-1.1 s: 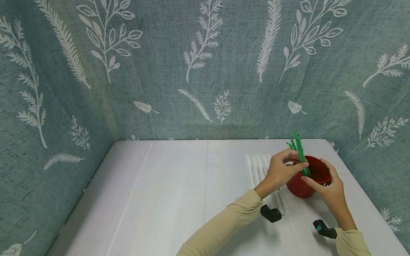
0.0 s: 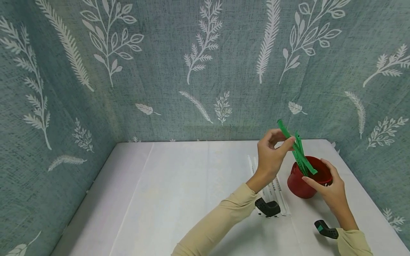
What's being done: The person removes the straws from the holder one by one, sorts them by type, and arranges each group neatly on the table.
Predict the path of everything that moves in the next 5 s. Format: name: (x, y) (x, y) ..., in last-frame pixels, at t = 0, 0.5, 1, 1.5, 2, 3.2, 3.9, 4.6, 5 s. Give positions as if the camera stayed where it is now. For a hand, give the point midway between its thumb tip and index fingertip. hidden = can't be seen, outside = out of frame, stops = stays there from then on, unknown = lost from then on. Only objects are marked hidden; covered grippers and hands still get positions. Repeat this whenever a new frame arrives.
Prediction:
green wrapped straw: (297, 147) (286, 143) (272, 141) (260, 146) (253, 154) (247, 166) (247, 172) (247, 177) (247, 181)
left hand: (285, 136) (273, 129) (259, 127) (250, 131) (244, 136) (241, 146) (240, 153) (240, 159) (241, 163)

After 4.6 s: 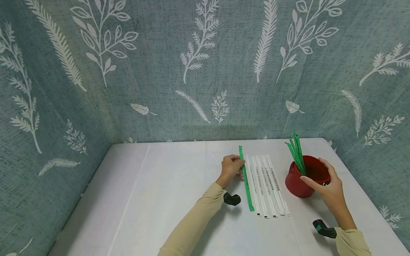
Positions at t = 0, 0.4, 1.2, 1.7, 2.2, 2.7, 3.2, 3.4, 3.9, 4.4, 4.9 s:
green wrapped straw: (246, 178) (246, 182) (242, 184) (241, 188) (247, 187) stops
left hand: (238, 159) (239, 163) (237, 164) (235, 165) (237, 162) (245, 157) (255, 152) (259, 151) (268, 149) (276, 148) (285, 149)

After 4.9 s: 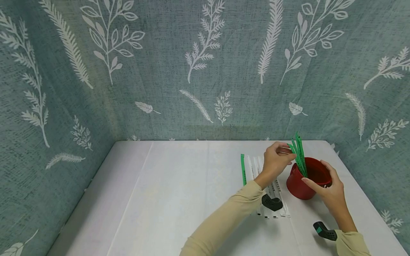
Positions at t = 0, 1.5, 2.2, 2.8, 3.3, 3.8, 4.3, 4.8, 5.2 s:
green wrapped straw: hidden (305, 158) (303, 154) (291, 149) (282, 153) (272, 159) (265, 164) (251, 168) (246, 170)
left hand: (287, 150) (296, 146) (286, 137) (271, 130) (260, 131) (251, 134) (246, 138) (235, 141) (232, 143)

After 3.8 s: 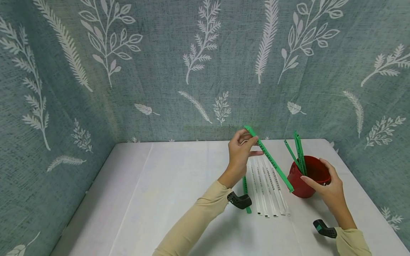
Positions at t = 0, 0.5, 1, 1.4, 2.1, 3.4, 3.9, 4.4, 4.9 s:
green wrapped straw: (270, 159) (266, 162) (251, 168) (241, 169) (236, 170) (229, 178) (233, 180) stops
left hand: (249, 134) (244, 137) (234, 141) (231, 143) (229, 146) (230, 157) (230, 159) stops

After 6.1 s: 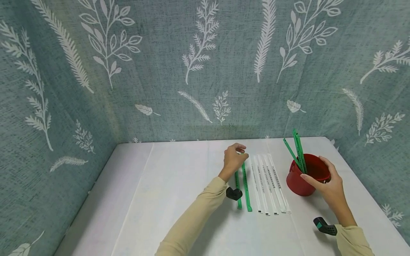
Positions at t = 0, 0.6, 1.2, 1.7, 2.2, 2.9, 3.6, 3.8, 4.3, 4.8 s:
green wrapped straw: hidden hidden hidden hidden hidden (299, 151) (297, 146) (296, 144) (290, 140) (278, 144)
left hand: (241, 151) (252, 145) (268, 143) (284, 145) (290, 149) (292, 145) (285, 133) (283, 129) (273, 122) (261, 125)

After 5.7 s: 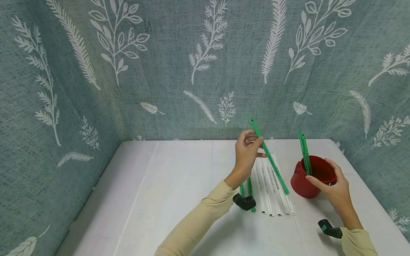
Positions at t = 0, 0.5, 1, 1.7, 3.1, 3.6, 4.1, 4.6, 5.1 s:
green wrapped straw: (269, 156) (261, 163) (251, 167) (241, 171) (231, 181) (232, 183) stops
left hand: (254, 134) (247, 140) (239, 143) (233, 147) (226, 160) (226, 162) (227, 158) (236, 153) (245, 148)

